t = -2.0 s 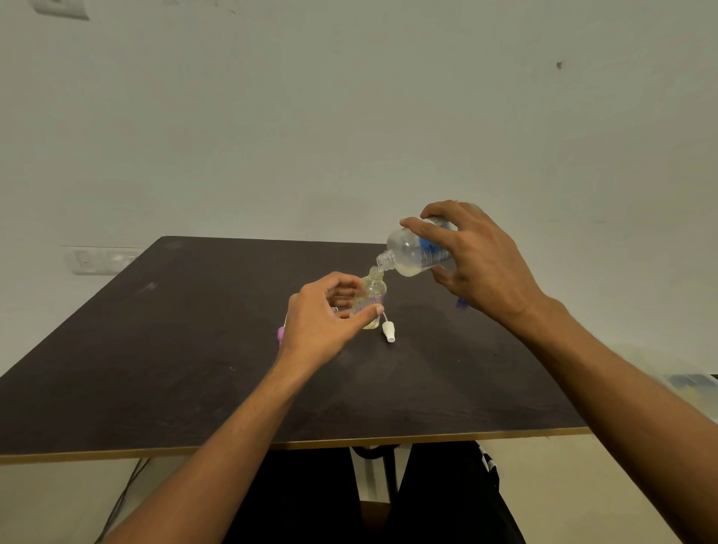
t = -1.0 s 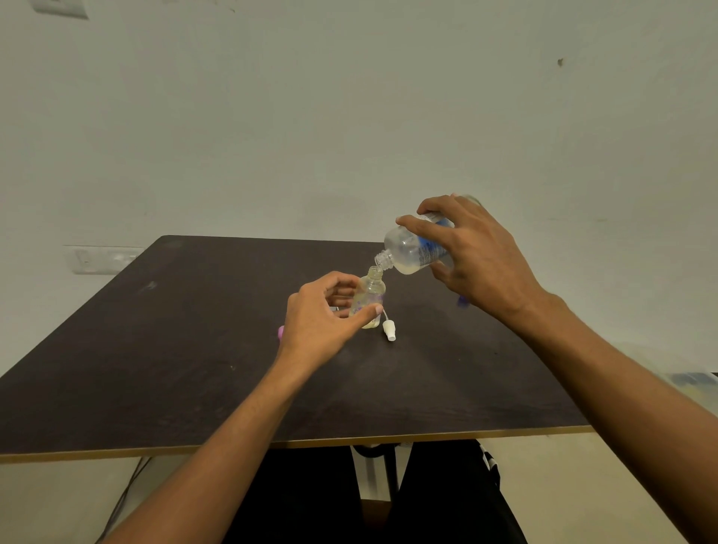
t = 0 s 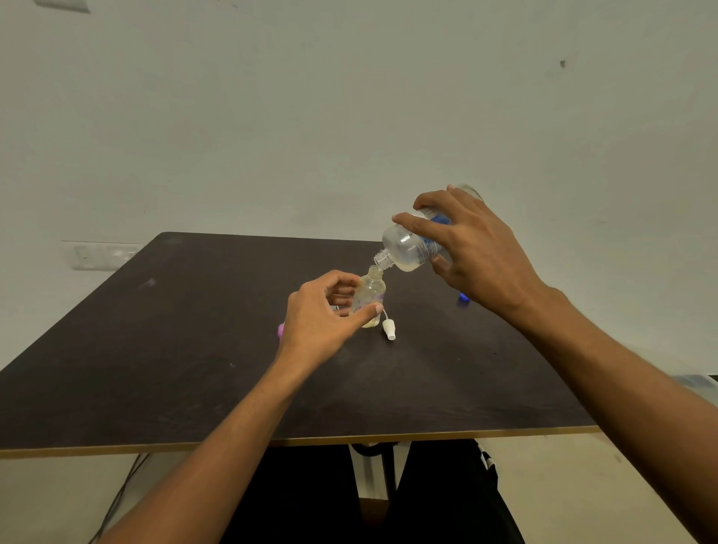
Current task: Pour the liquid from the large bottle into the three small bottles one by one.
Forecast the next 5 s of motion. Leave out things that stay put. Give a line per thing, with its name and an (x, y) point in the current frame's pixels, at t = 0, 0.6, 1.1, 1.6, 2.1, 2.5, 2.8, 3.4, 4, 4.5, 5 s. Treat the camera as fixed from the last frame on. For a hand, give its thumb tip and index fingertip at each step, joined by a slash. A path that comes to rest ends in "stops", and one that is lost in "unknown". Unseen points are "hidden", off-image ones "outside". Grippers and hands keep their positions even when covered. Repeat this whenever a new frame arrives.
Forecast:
large clear bottle with blue label: (424, 233) (424, 228) (422, 225) (422, 224) (420, 255) (419, 279) (426, 283) (432, 289) (441, 297) (448, 295) (476, 265)
small bottle with purple label: (369, 297) (369, 297) (368, 297) (369, 298) (368, 295) (367, 293) (361, 294) (308, 281) (257, 300) stops
left hand: (382, 306)/(363, 284) (382, 307)/(364, 285) (382, 306)/(363, 284) (381, 307)/(362, 283) (380, 305)/(362, 282) (376, 301)/(359, 279) (372, 302)/(353, 278) (320, 290)/(304, 267) (266, 309)/(253, 290) (271, 289)/(242, 258) (458, 303)/(445, 233)
right hand: (438, 250)/(407, 213) (437, 246)/(403, 211) (434, 241)/(396, 210) (435, 239)/(395, 208) (423, 276)/(408, 225) (406, 296)/(418, 249) (414, 291)/(429, 258) (422, 296)/(438, 262) (431, 304)/(450, 268) (438, 300)/(458, 265) (464, 272)/(485, 237)

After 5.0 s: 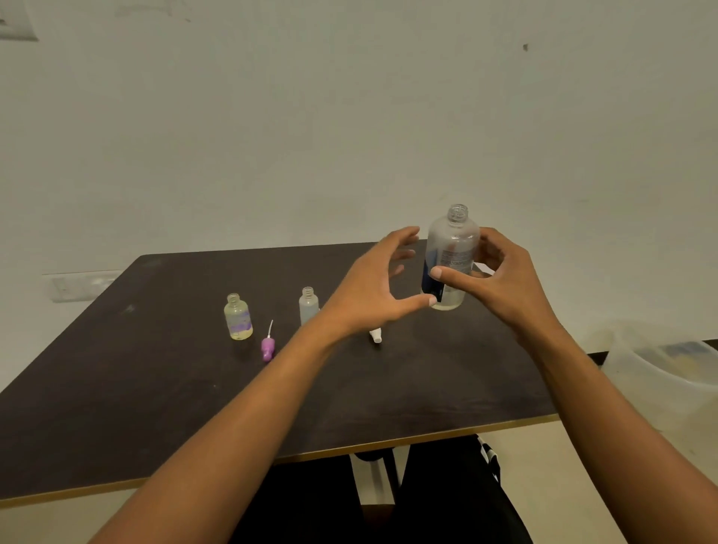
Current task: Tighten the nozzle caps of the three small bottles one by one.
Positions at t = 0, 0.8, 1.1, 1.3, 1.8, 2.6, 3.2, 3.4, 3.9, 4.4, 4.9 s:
large clear bottle with blue label: (450, 260) (467, 220) (458, 224) (456, 231) (454, 229) (406, 261) stops
small slim clear bottle: (356, 305) (356, 305) (356, 305) (356, 305) (356, 305) (356, 305) (356, 305) (357, 305) (358, 304) (360, 287) (360, 276)
white spray nozzle cap: (376, 334) (376, 334) (376, 334) (376, 334) (376, 334) (376, 334) (376, 334) (373, 336) (383, 312) (401, 197) (370, 184)
left hand: (434, 301)/(416, 231) (447, 256)/(436, 230) (435, 258)/(426, 239) (434, 265)/(424, 246) (441, 267)/(420, 247) (389, 282)/(370, 246) (363, 311)/(347, 288) (364, 315)/(351, 293) (363, 310)/(354, 295) (367, 290)/(354, 270) (368, 277)/(351, 253)
right hand: (437, 269)/(456, 231) (440, 245)/(453, 226) (429, 250)/(442, 236) (428, 259)/(439, 243) (429, 261)/(441, 241) (432, 270)/(445, 236) (398, 332)/(368, 323) (387, 341)/(359, 330) (394, 313)/(381, 301) (402, 201)/(403, 184) (375, 191)/(375, 175)

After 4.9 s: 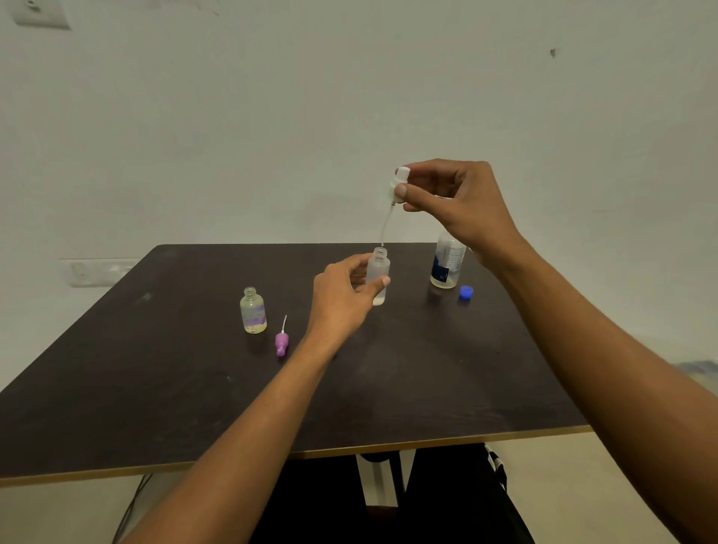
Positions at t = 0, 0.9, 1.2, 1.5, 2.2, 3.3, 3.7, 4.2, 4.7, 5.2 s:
small slim clear bottle: (378, 276) (378, 273) (379, 273) (379, 274) (382, 272) (390, 273) (388, 276) (390, 278) (393, 276) (388, 257)
white spray nozzle cap: (399, 184) (382, 231) (382, 232) (381, 233) (385, 232) (394, 229) (392, 232) (393, 231) (396, 232) (392, 222)
left hand: (387, 278)/(371, 253) (388, 271)/(374, 244) (390, 270)/(377, 245) (389, 269)/(377, 245) (393, 266)/(379, 241) (402, 269)/(388, 243) (401, 269)/(390, 243) (402, 271)/(386, 244) (403, 272)/(388, 244) (399, 256)/(388, 236)
right hand: (401, 191)/(402, 175) (386, 235)/(383, 220) (383, 237)/(385, 226) (379, 231)/(384, 217) (383, 223)/(376, 208) (383, 237)/(393, 222) (396, 241)/(378, 218) (377, 243)/(385, 221) (385, 248)/(385, 221) (386, 232)/(385, 211)

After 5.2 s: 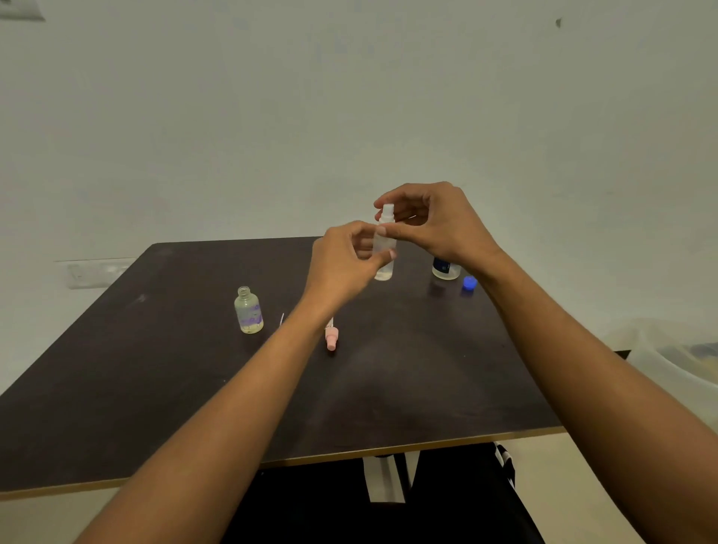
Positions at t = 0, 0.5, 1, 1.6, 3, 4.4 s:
small clear bottle: hidden (321, 306) (321, 306) (321, 306) (321, 306) (335, 290)
small slim clear bottle: (384, 252) (370, 233) (363, 248) stops
white spray nozzle cap: (387, 215) (373, 207) (363, 228) stops
pink spray nozzle cap: (331, 338) (331, 338) (331, 338) (331, 338) (331, 338) (370, 190)
left hand: (395, 250)/(383, 230) (374, 235)/(366, 224) (364, 253)/(357, 243) (358, 232)/(348, 221) (325, 309)/(313, 281) (345, 291)/(334, 263)
right hand: (381, 225)/(379, 203) (370, 214)/(370, 201) (363, 232)/(360, 223) (366, 213)/(370, 199) (353, 337)/(325, 332) (376, 193)/(374, 176)

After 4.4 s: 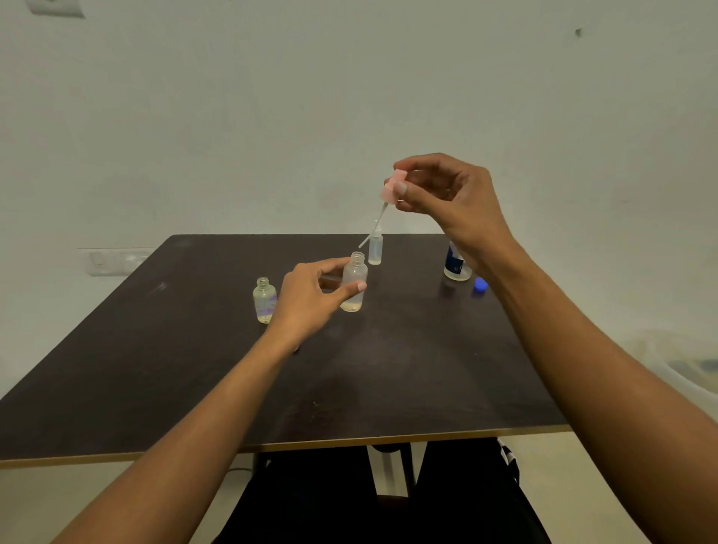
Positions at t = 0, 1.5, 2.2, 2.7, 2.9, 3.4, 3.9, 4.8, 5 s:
small clear bottle: (353, 283) (364, 283) (368, 283) (371, 282) (375, 284) (365, 279) (347, 255) (349, 245) (347, 248)
pink spray nozzle cap: (394, 186) (369, 242) (372, 242) (376, 242) (384, 240) (370, 242) (352, 220) (350, 224) (349, 227)
left hand: (364, 283)/(353, 257) (376, 277)/(366, 254) (380, 278)/(369, 252) (383, 276)/(373, 252) (388, 280)/(377, 256) (378, 275)/(369, 253) (360, 252)/(350, 233) (351, 247)/(345, 237) (347, 251)/(342, 241)
right hand: (401, 189)/(399, 173) (368, 245)/(358, 230) (367, 245)/(369, 234) (375, 246)/(368, 232) (359, 244)/(378, 239) (374, 249)/(360, 230) (352, 226)/(345, 206) (353, 225)/(348, 220) (351, 229)/(346, 224)

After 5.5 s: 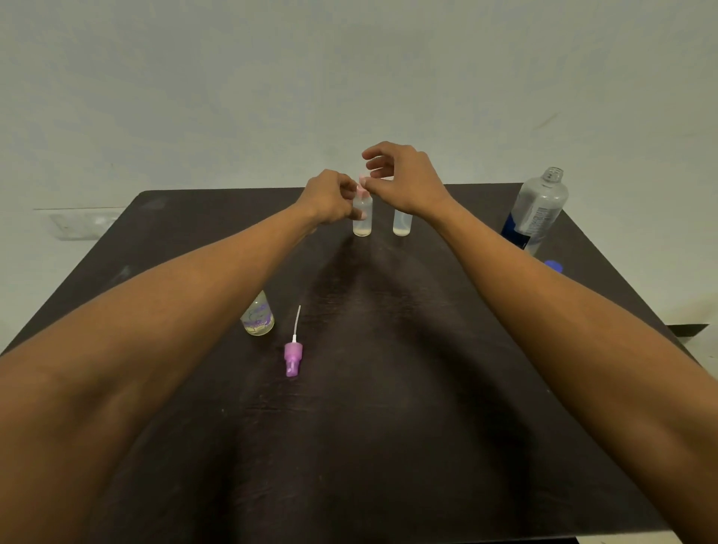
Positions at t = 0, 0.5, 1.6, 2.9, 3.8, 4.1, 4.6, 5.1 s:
small bottle with purple label: (257, 314) (257, 314) (257, 314) (265, 322) (376, 330) (368, 335) (376, 345) (377, 342)
small clear bottle: (362, 214) (358, 229) stops
purple spray nozzle cap: (293, 358) (293, 358) (293, 358) (318, 299) (384, 235) (377, 262) (385, 272) (382, 272)
left hand: (364, 218)/(353, 194) (354, 205)/(346, 175) (287, 323)/(273, 262) (281, 330)/(263, 286) (392, 340)/(370, 278) (389, 342)/(366, 278) (395, 347)/(377, 288) (401, 344)/(381, 281)
right hand: (366, 181)/(367, 158) (393, 191)/(388, 166) (369, 315)/(357, 272) (324, 318)/(309, 286) (383, 266)/(383, 224) (377, 293)/(376, 252) (359, 308)/(387, 270) (374, 295)/(377, 259)

